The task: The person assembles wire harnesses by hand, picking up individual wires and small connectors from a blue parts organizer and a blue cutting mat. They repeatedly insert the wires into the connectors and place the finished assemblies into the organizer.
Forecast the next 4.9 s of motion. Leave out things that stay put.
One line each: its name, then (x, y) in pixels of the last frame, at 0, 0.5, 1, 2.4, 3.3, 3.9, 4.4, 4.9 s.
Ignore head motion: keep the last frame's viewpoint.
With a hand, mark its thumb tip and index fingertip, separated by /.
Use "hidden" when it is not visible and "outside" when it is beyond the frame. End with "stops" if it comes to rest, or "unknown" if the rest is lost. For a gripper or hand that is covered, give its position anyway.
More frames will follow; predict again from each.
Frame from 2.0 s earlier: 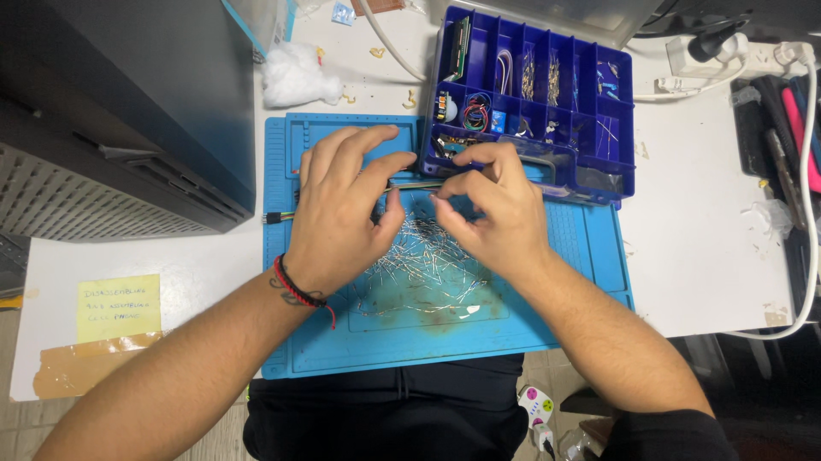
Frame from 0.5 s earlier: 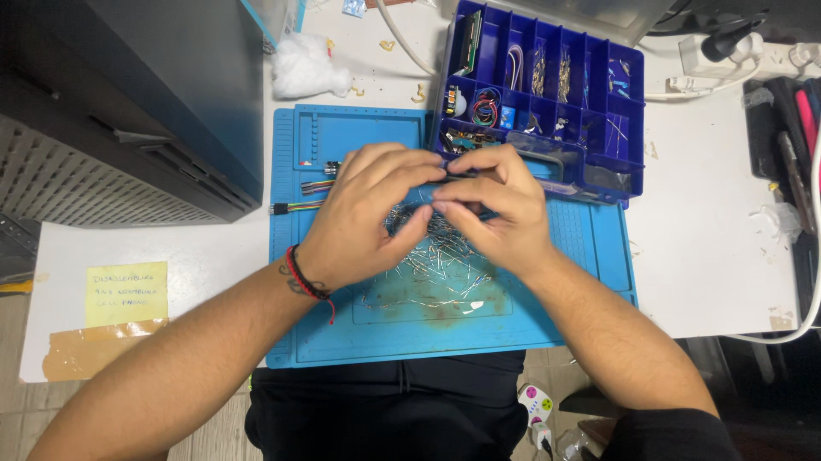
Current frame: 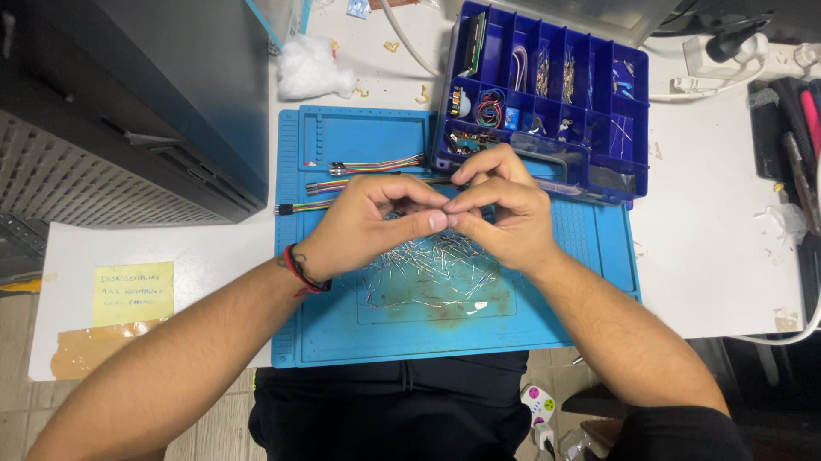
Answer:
left hand: (446, 222)/(454, 207) (445, 213)/(452, 212) (442, 214)/(449, 213) (441, 224)/(445, 221) (441, 225)/(442, 225) (434, 214)/(430, 216) (442, 223)/(441, 224) (443, 223)/(448, 214)
right hand: (444, 214)/(450, 205) (446, 216)/(447, 200) (447, 216)/(453, 210) (446, 213)/(457, 219) (444, 220)/(455, 224) (464, 222)/(479, 219) (445, 219)/(458, 224) (450, 215)/(458, 219)

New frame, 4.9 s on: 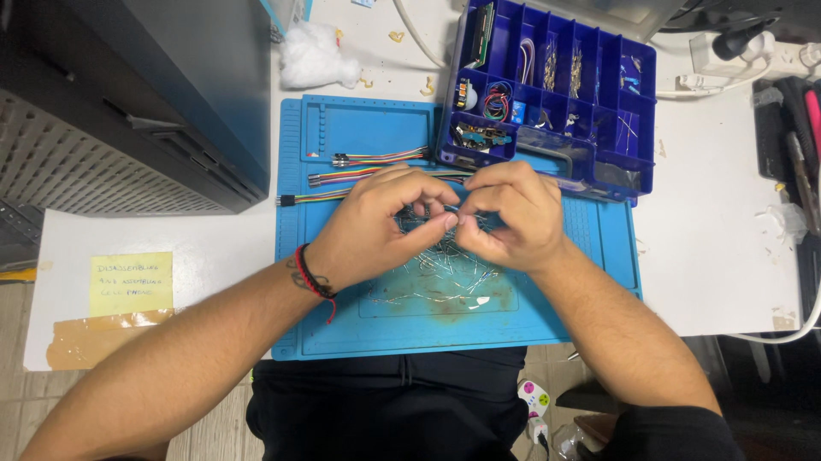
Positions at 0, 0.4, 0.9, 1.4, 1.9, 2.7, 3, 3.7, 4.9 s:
small resistor with wire leads: (457, 211) (458, 211) (455, 204) (453, 208) (450, 205) (451, 196) (485, 182) (447, 199) (628, 74)
left hand: (449, 215)/(455, 206) (449, 211)/(451, 211) (441, 201)/(439, 203) (445, 202)/(446, 202) (440, 198)/(445, 193) (440, 209)/(452, 182) (432, 200)/(445, 172) (440, 206)/(446, 182) (434, 199)/(439, 171)
right hand: (456, 206)/(464, 212) (453, 207)/(463, 213) (478, 205)/(490, 206) (453, 205)/(465, 208) (444, 213)/(455, 207) (460, 193)/(452, 197) (496, 172)/(490, 178) (455, 195)/(450, 198) (629, 73)/(642, 66)

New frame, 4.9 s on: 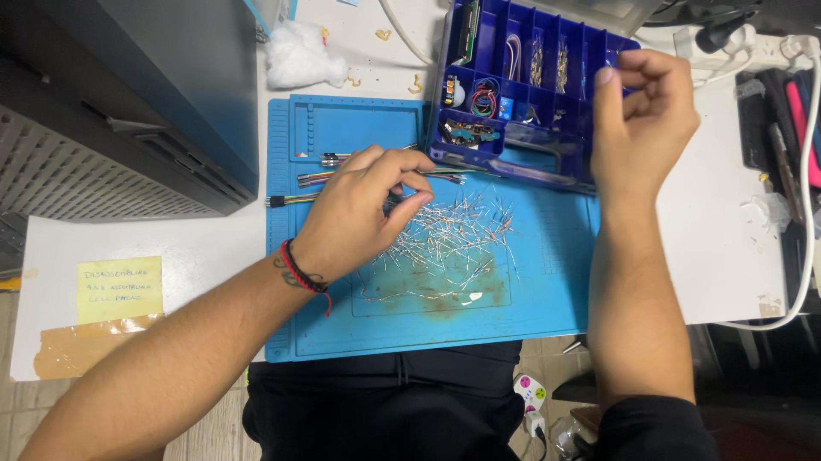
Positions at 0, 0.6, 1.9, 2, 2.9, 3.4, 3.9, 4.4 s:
left hand: (424, 197)/(428, 169) (407, 195)/(425, 175) (407, 218)/(404, 210) (405, 218)/(404, 214) (412, 194)/(401, 193) (425, 185)/(428, 185) (435, 194)/(442, 176) (427, 190)/(436, 184)
right hand: (613, 68)/(625, 61) (642, 62)/(638, 49) (467, 173)/(456, 171) (466, 174)/(455, 172) (434, 226)/(432, 197) (421, 222)/(432, 196) (440, 188)/(443, 187) (445, 190)/(445, 192)

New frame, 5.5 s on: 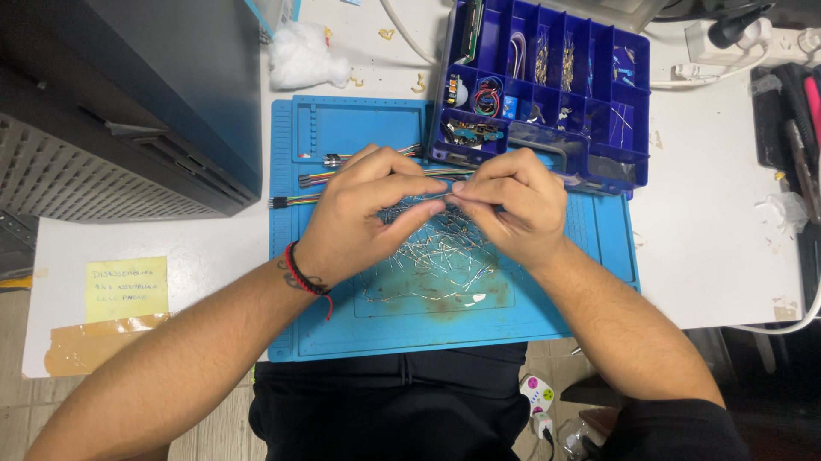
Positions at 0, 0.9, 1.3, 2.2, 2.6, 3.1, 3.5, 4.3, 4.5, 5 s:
small resistor with wire leads: (449, 193) (447, 202) (444, 208) (441, 204) (444, 203) (442, 203) (440, 202) (509, 154) (603, 73) hidden
left hand: (440, 200)/(445, 189) (438, 205)/(445, 197) (435, 214)/(437, 212) (431, 205)/(431, 206) (433, 204)/(435, 202) (429, 200)/(435, 198) (431, 203)/(433, 201) (432, 206)/(432, 192) (440, 209)/(429, 206) (439, 216)/(430, 205)
right hand: (453, 184)/(454, 190) (449, 190)/(454, 197) (445, 199)/(450, 202) (438, 201)/(443, 201) (449, 197)/(453, 197) (445, 202)/(447, 203) (442, 202)/(445, 198) (512, 144)/(521, 148) (610, 77)/(612, 76) (597, 64)/(619, 37)

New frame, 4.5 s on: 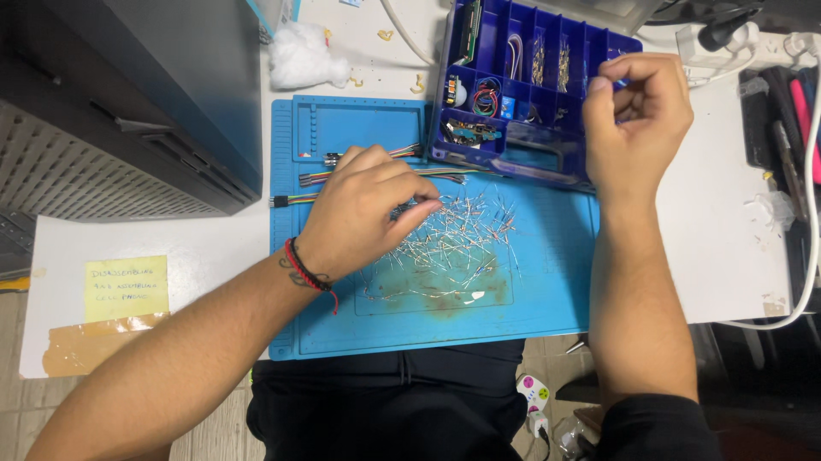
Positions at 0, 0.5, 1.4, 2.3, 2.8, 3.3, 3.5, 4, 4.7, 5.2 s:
left hand: (440, 207)/(429, 204) (440, 213)/(431, 203) (415, 215)/(409, 205) (427, 196)/(428, 192) (433, 201)/(438, 188) (430, 191)/(431, 192) (436, 193)/(440, 188) (433, 195)/(440, 198) (436, 199)/(442, 202) (440, 202)/(446, 203)
right hand: (606, 78)/(608, 77) (592, 66)/(614, 39) (459, 210)/(460, 200) (445, 195)/(448, 192) (449, 186)/(448, 185) (446, 188)/(446, 190) (448, 186)/(447, 189) (450, 187)/(449, 193) (452, 195)/(450, 194) (450, 201)/(449, 199)

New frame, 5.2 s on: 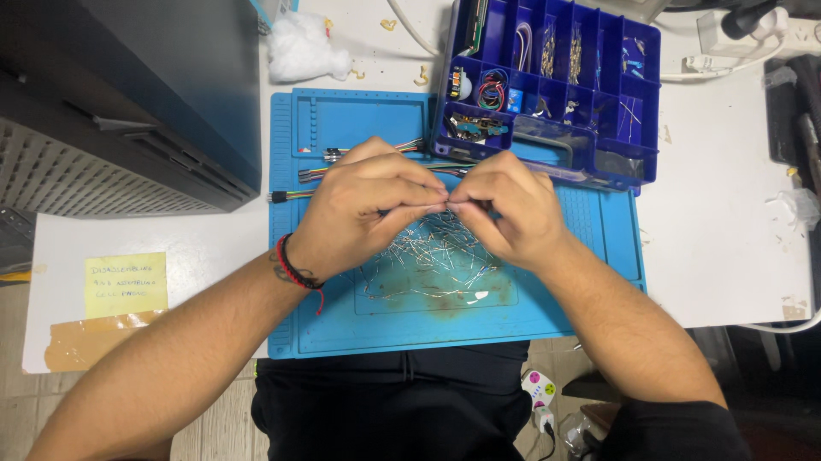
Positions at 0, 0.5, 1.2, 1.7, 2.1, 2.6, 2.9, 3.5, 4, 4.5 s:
small resistor with wire leads: (448, 202) (450, 202) (570, 68) hidden hidden hidden hidden hidden hidden hidden
left hand: (439, 201)/(445, 202) (440, 205)/(448, 208) (416, 160)/(414, 165) (420, 184)/(430, 176) (411, 206)/(409, 192) (411, 208)/(405, 201) (419, 196)/(416, 194) (431, 197)/(434, 184) (433, 197)/(436, 191) (433, 193)/(437, 191)
right hand: (451, 199)/(450, 197) (454, 194)/(454, 196) (573, 82)/(588, 71) (595, 65)/(606, 52) (477, 168)/(465, 164) (448, 191)/(446, 194) (447, 184)/(446, 187) (454, 190)/(451, 191) stops

